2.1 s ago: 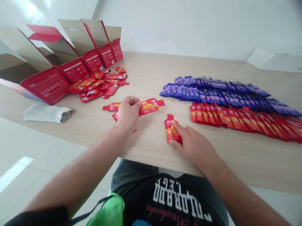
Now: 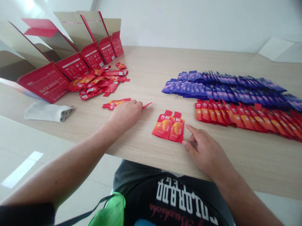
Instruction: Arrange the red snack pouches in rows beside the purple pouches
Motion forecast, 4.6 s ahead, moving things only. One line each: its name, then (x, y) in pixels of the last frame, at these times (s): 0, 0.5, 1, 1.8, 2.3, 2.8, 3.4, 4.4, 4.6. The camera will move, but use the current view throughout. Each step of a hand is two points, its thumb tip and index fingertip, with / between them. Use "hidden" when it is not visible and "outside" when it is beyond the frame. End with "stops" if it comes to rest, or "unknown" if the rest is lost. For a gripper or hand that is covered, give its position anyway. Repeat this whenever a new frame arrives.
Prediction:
red snack pouch: (177, 129) (177, 129) (177, 129) (177, 129) (177, 129) (179, 127) (181, 117) (192, 109) (195, 110)
red snack pouch: (163, 126) (163, 126) (163, 126) (163, 126) (163, 126) (167, 123) (173, 117) (186, 108) (188, 108)
red snack pouch: (143, 107) (155, 128) (155, 129) (155, 129) (155, 129) (157, 128) (165, 117) (178, 107) (180, 107)
red snack pouch: (118, 104) (118, 104) (118, 104) (127, 120) (145, 132) (146, 128) (156, 114) (170, 105) (172, 106)
left hand: (138, 109)/(138, 111) (152, 119)/(149, 117) (118, 105)/(118, 94) (124, 120)/(128, 115) (149, 120)/(158, 109) (150, 144)/(152, 124) (156, 126)/(162, 118) (170, 116)/(175, 109) (173, 116)/(177, 109)
right hand: (186, 140)/(186, 125) (187, 141)/(186, 126) (186, 142)/(185, 127) (186, 141)/(186, 127) (186, 141)/(185, 126) (180, 141)/(176, 126) (175, 129)/(171, 121) (188, 116)/(185, 109) (199, 112)/(197, 102)

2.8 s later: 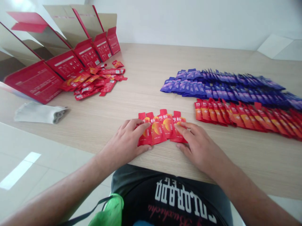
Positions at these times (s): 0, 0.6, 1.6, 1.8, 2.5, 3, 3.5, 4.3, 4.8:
red snack pouch: (178, 128) (180, 117) (192, 108) (194, 109) (198, 110) stops
red snack pouch: (166, 124) (172, 117) (185, 107) (187, 108) (191, 108) stops
red snack pouch: (156, 129) (163, 117) (177, 106) (179, 107) (182, 107) stops
red snack pouch: (145, 129) (155, 114) (169, 104) (171, 105) stops
left hand: (149, 146)/(150, 125) (155, 127)/(161, 118) (169, 116)/(174, 109) (172, 117)/(176, 109) (179, 117)/(182, 107) (179, 114)/(180, 109) (172, 116)/(177, 112) (94, 78)/(90, 74) (100, 87)/(94, 79)
right hand: (180, 142)/(175, 127) (174, 129)/(170, 121) (188, 116)/(184, 109) (199, 112)/(197, 102) (207, 118)/(206, 108) (213, 118)/(211, 107) (214, 130)/(210, 120) unknown

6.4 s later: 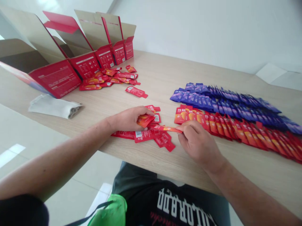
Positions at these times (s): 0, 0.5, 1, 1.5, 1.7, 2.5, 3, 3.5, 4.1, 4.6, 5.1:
red snack pouch: (169, 129) (209, 154) (227, 162) (196, 150) stops
red snack pouch: (146, 119) (176, 132) (210, 151) (203, 145) (203, 145) (174, 135) (169, 142) (160, 142) (169, 147) (165, 145) (166, 146)
red snack pouch: (149, 134) (149, 134) (149, 134) (152, 131) (151, 133) (148, 110) (152, 131) (151, 136) (156, 134) (156, 135) (160, 140)
red snack pouch: hidden hidden hidden hidden hidden hidden hidden hidden (190, 145) (174, 144) (175, 145)
left hand: (144, 128)/(154, 116) (167, 129)/(179, 127) (192, 152)/(204, 149) (155, 136)/(158, 128) (152, 143)/(157, 127) (144, 112)/(143, 114) (146, 128)/(148, 118) (146, 132)/(150, 129) (166, 165)/(175, 147) (169, 162)/(169, 137) (163, 165)/(172, 139)
right hand: (182, 133)/(177, 132) (224, 168)/(222, 162) (241, 179)/(239, 171) (231, 184)/(224, 167) (191, 160)/(181, 148) (187, 130)/(185, 129) (175, 126)/(175, 128) (172, 127)/(169, 124) (189, 159)/(185, 144) (175, 160)/(174, 142) (175, 161)/(171, 143)

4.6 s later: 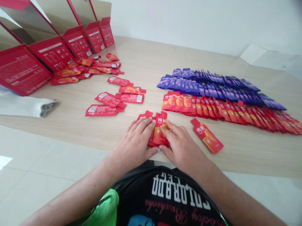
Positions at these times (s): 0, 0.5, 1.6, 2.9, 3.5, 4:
red snack pouch: (208, 137) (208, 137) (199, 143) (166, 131) (163, 99) (165, 96)
red snack pouch: (152, 132) (152, 133) (156, 131) (155, 137) (154, 109) (156, 103)
red snack pouch: (143, 124) (147, 129) (149, 126) (151, 138) (150, 109) (154, 103)
red snack pouch: (161, 131) (161, 131) (163, 131) (159, 132) (157, 104) (160, 98)
left hand: (157, 148)/(156, 124) (151, 151)/(158, 125) (159, 148)/(164, 133) (159, 132)/(161, 121) (162, 101)/(160, 92) (158, 95)/(161, 90)
right hand: (162, 145)/(161, 129) (162, 145)/(158, 130) (202, 141)/(201, 129) (168, 148)/(164, 129) (164, 112)/(160, 98) (164, 106)/(163, 98)

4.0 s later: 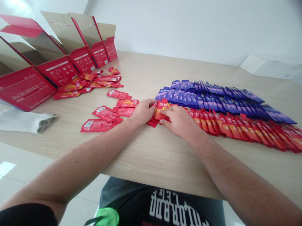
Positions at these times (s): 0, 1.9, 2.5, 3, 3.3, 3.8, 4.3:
red snack pouch: (154, 117) (157, 110) (158, 110) (158, 110) (158, 110) (158, 110) hidden
red snack pouch: (151, 117) (153, 108) (152, 109) (152, 109) (152, 109) (152, 109) hidden
red snack pouch: (125, 112) (125, 112) (125, 112) (125, 112) (125, 112) (130, 113) (116, 136)
red snack pouch: (127, 104) (127, 104) (127, 104) (127, 104) (127, 104) (128, 111) (128, 118)
red snack pouch: (98, 126) (98, 126) (98, 126) (98, 126) (98, 126) (98, 126) (97, 140)
left hand: (155, 109)/(159, 103) (159, 122)/(157, 110) (157, 120)/(156, 107) (131, 110)/(135, 100) (136, 110)/(138, 100) (136, 117)/(138, 111) (119, 122)/(125, 110)
right hand: (161, 120)/(160, 112) (159, 96)/(157, 96) (161, 92)/(158, 92) (211, 118)/(207, 111) (217, 169)/(212, 161) (221, 182)/(215, 171) (189, 178)/(183, 166)

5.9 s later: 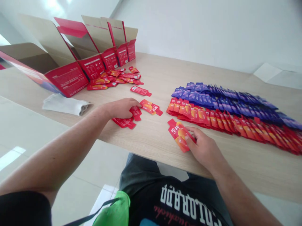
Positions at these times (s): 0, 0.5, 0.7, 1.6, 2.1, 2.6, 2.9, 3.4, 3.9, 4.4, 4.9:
red snack pouch: (180, 136) (183, 139) (182, 139) (210, 148) (214, 149) (213, 151) (213, 150) (217, 149) (222, 150) (296, 168) outside
red snack pouch: (133, 111) (138, 108) (138, 107) (189, 145) (201, 152) (199, 152) (199, 152) (203, 149) (207, 149) (268, 162) outside
red snack pouch: (151, 107) (151, 107) (151, 107) (151, 107) (151, 107) (153, 119) (154, 126) (190, 148) (195, 144) (252, 153) (298, 162)
left hand: (131, 114)/(141, 107) (132, 110)/(140, 107) (133, 107)/(138, 106) (184, 135)/(183, 124) (198, 149)/(197, 142) unknown
right hand: (187, 136)/(185, 129) (186, 150)/(183, 137) (182, 156)/(180, 142) (206, 163)/(205, 150) (207, 168)/(207, 151) (207, 171)/(210, 151) (207, 169)/(209, 151) (211, 168)/(211, 150) (213, 168)/(212, 150) (280, 183)/(275, 164) outside

